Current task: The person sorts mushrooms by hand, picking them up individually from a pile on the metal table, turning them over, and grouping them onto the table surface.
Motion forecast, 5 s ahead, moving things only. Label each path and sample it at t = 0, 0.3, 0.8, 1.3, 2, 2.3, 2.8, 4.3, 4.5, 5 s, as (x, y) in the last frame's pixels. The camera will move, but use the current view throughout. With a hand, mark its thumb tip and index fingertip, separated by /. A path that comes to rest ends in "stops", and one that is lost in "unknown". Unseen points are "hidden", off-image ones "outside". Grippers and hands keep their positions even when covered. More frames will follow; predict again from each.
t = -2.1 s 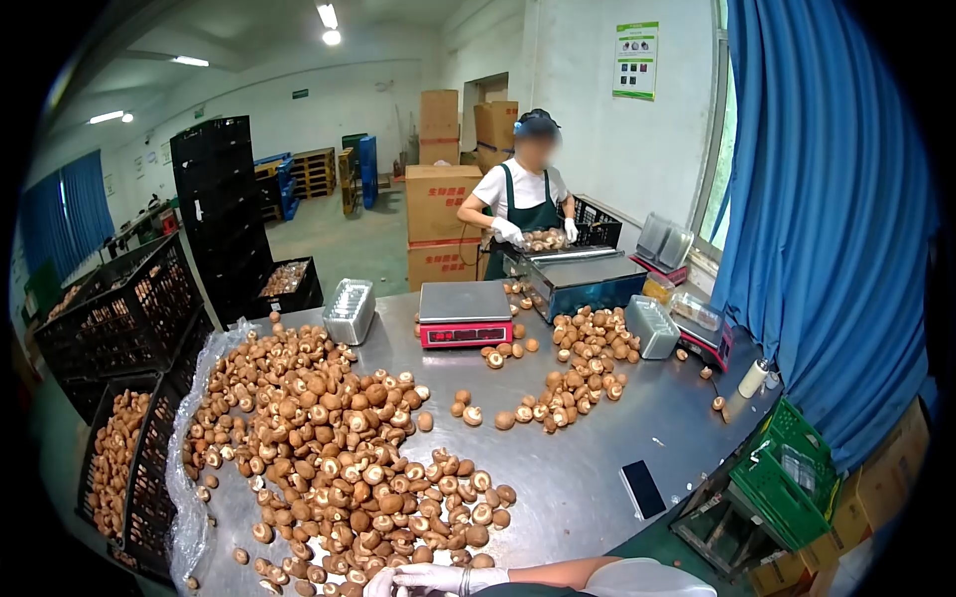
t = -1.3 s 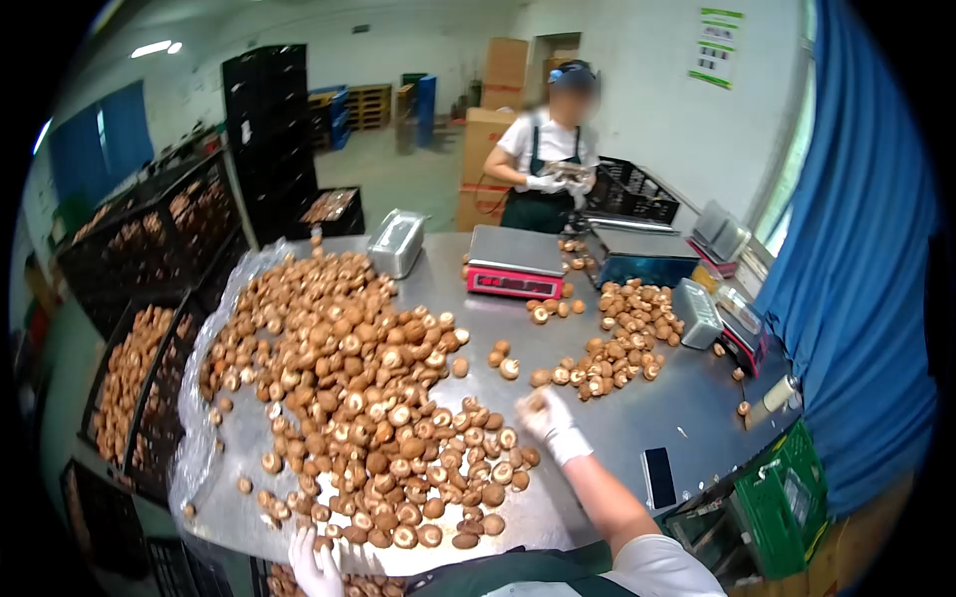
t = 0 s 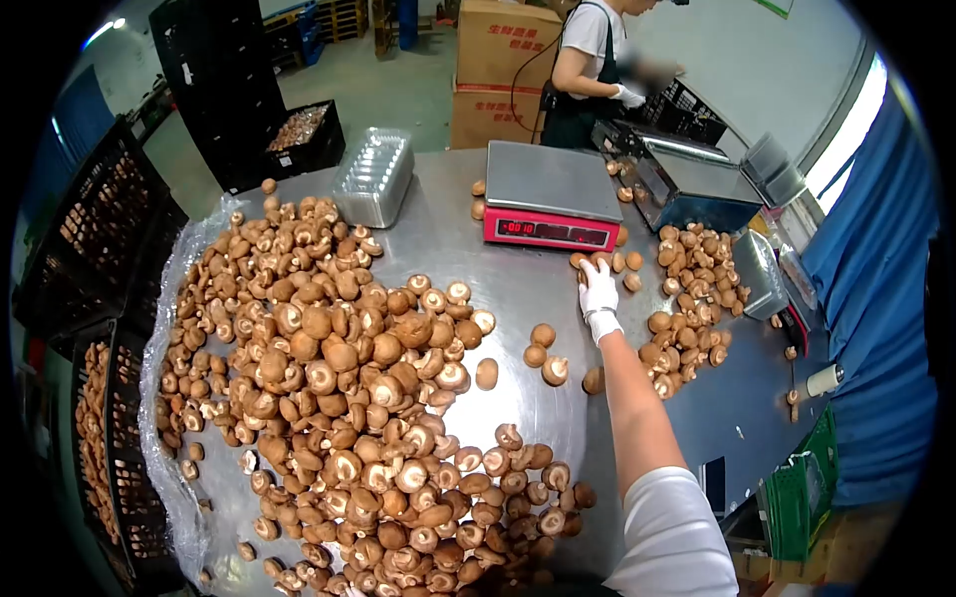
small bunch of brown mushrooms: (545, 355) (543, 354) (526, 394) hidden hidden hidden hidden hidden hidden hidden
brown shiitake mushroom: hidden hidden hidden hidden hidden hidden hidden (441, 587) (424, 594) outside
brown shiitake mushroom: hidden hidden hidden hidden hidden hidden hidden (477, 559) (486, 563) (501, 532)
left hand: (381, 593)/(350, 585) (383, 595)/(352, 586) outside/(353, 586) (391, 585)/(356, 577) outside/(424, 589) outside/(409, 587) (370, 554)/(330, 538) outside/(425, 580) outside/(414, 585) outside
right hand: (579, 287)/(582, 262) (545, 334)/(540, 316) (516, 427)/(508, 396) outside outside/(480, 576) (479, 594)/(452, 574) (415, 552)/(379, 535) (483, 568)/(467, 549) (482, 584)/(473, 557) (502, 539)/(490, 520)

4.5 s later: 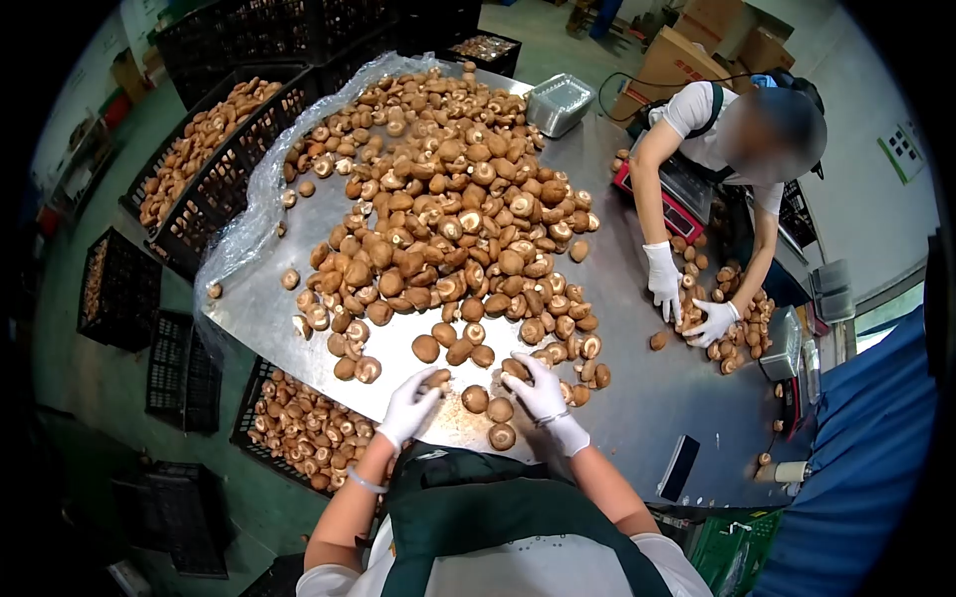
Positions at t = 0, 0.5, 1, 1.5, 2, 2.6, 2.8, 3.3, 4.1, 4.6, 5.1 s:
brown shiitake mushroom: (438, 379) (411, 392) (425, 396) (484, 384) (467, 365) (641, 326) (688, 328) hidden hidden hidden hidden
brown shiitake mushroom: (514, 369) (535, 356) hidden hidden hidden hidden hidden hidden hidden hidden hidden
brown shiitake mushroom: (500, 409) (500, 409) (495, 401) (495, 406) (480, 386) (499, 411) stops
brown shiitake mushroom: (426, 348) (426, 348) (426, 348) (426, 347) (439, 372) (299, 408) hidden hidden hidden hidden hidden
left hand: (438, 392)/(434, 368) (396, 388)/(408, 373) (421, 400)/(423, 384) (427, 354)/(419, 336) (421, 364)/(435, 361) (311, 409)/(301, 397) (338, 388)/(323, 370) (429, 283)/(415, 247) (437, 382)/(441, 366) (448, 384)/(451, 364) (430, 370)/(430, 344)
right hand: (498, 387)/(505, 360) (532, 362)/(534, 341) (496, 374)/(471, 380) (496, 375)/(467, 376) (481, 355)/(450, 352) (663, 317)/(641, 314) (693, 331)/(674, 325) (489, 274)/(501, 236) (500, 370)/(498, 343) (676, 316)/(653, 313) (519, 322)/(525, 300)

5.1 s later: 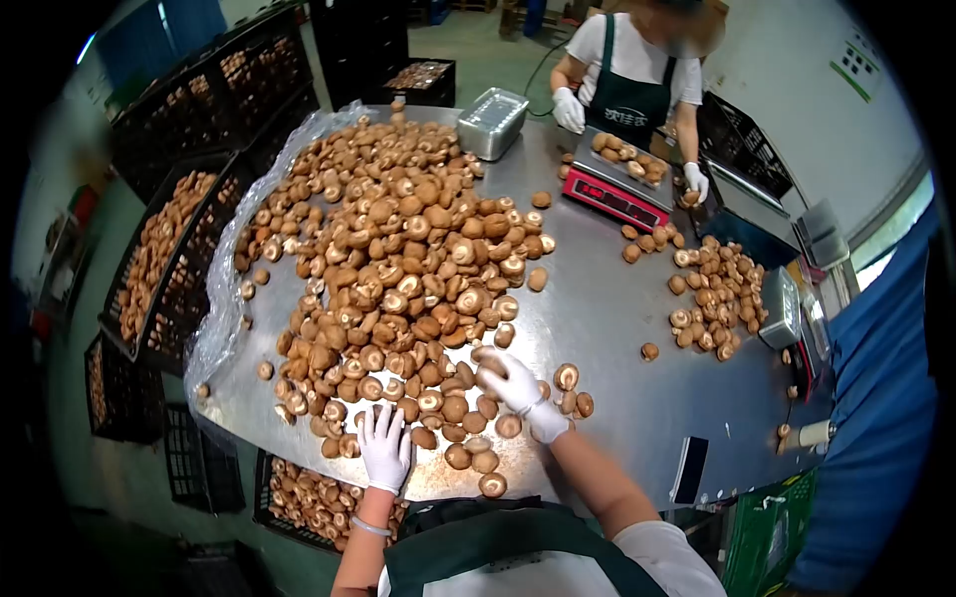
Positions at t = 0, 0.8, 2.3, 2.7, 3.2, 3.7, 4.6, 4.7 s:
large brown shiitake mushroom: hidden (415, 455) (410, 418) (418, 427) (402, 454) (399, 435) (474, 410) (523, 383)
left hand: (407, 436)/(401, 412) (414, 456)/(400, 428) (390, 403)/(413, 389) (388, 413)/(415, 399) (393, 425)/(414, 409) (368, 400)/(409, 387) (465, 451)/(448, 406) (447, 448)/(434, 410)
right hand: (483, 374)/(485, 350) (454, 354)/(451, 315) (476, 338)/(481, 321) (447, 382)/(448, 360) (456, 338)/(447, 331) (423, 340)/(426, 317) (507, 389)/(478, 380) (552, 361)/(521, 361)

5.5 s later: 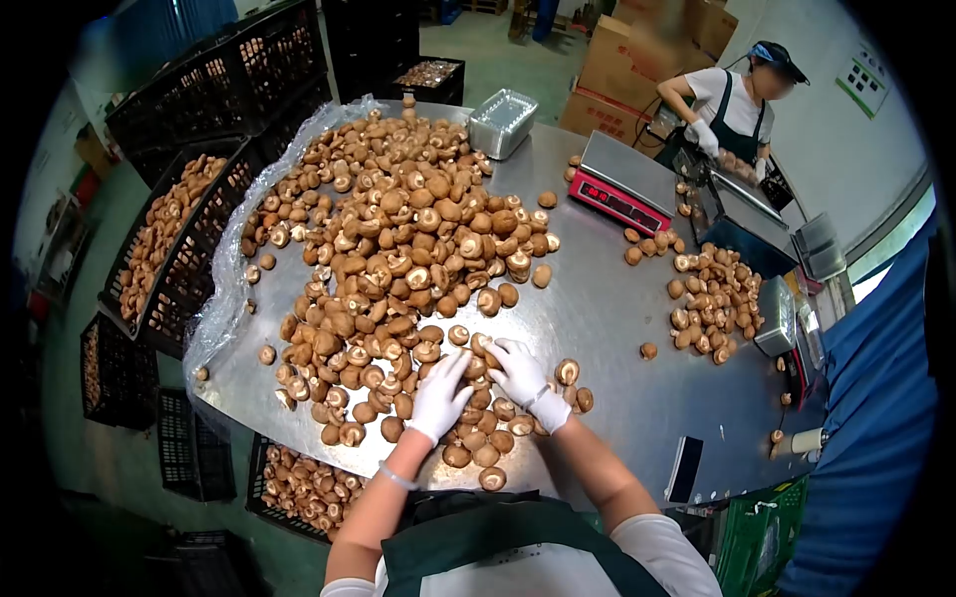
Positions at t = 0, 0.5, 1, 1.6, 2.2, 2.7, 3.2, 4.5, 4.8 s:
large brown shiitake mushroom: (472, 366) (453, 368) (441, 382) (435, 403) (645, 314) hidden hidden hidden hidden
brown shiitake mushroom: hidden hidden hidden hidden (402, 442) (402, 442) (401, 451) (420, 487) hidden
left hand: (466, 388)/(465, 359) (435, 371)/(440, 356) (421, 389)/(431, 367) (431, 424)/(420, 387) (386, 447)/(378, 430) (435, 456)/(430, 429) (422, 464)/(409, 437) (427, 483)/(419, 458) (339, 478)/(326, 465)
right hand: (494, 369)/(489, 342) (506, 382)/(497, 355) (477, 351)/(475, 330) (450, 408)/(439, 395) (651, 312)/(636, 309) (464, 398)/(458, 377) (448, 425)/(435, 394) (524, 490)/(519, 480) (525, 494)/(518, 482)

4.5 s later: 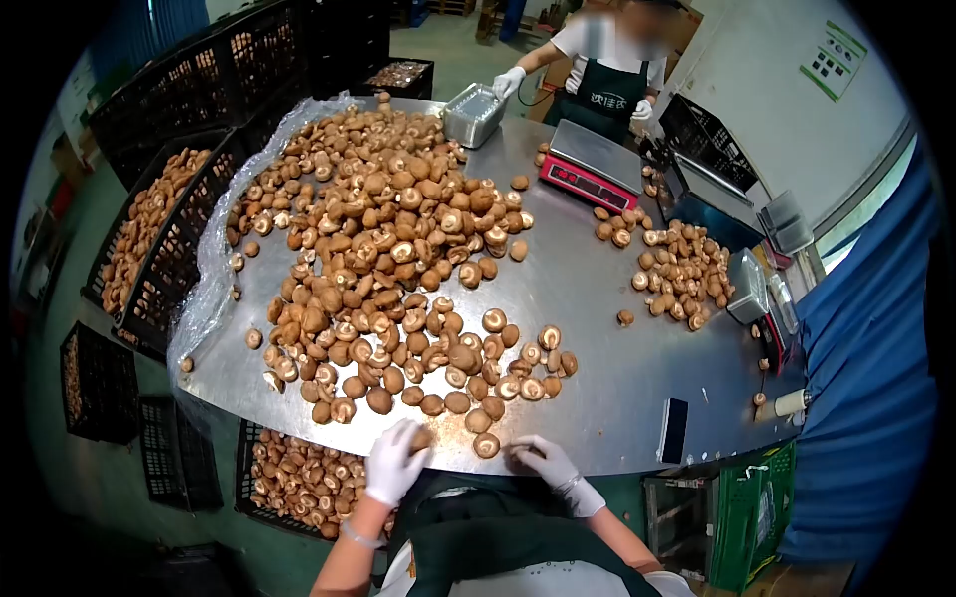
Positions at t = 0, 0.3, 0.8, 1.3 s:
left hand: (422, 452)/(413, 425) (333, 454)/(319, 441) (442, 428)/(441, 408) (426, 406)/(428, 392)
right hand: (520, 452)/(513, 444) (520, 458)/(512, 448) (551, 412)/(553, 394) (562, 368)/(570, 344)

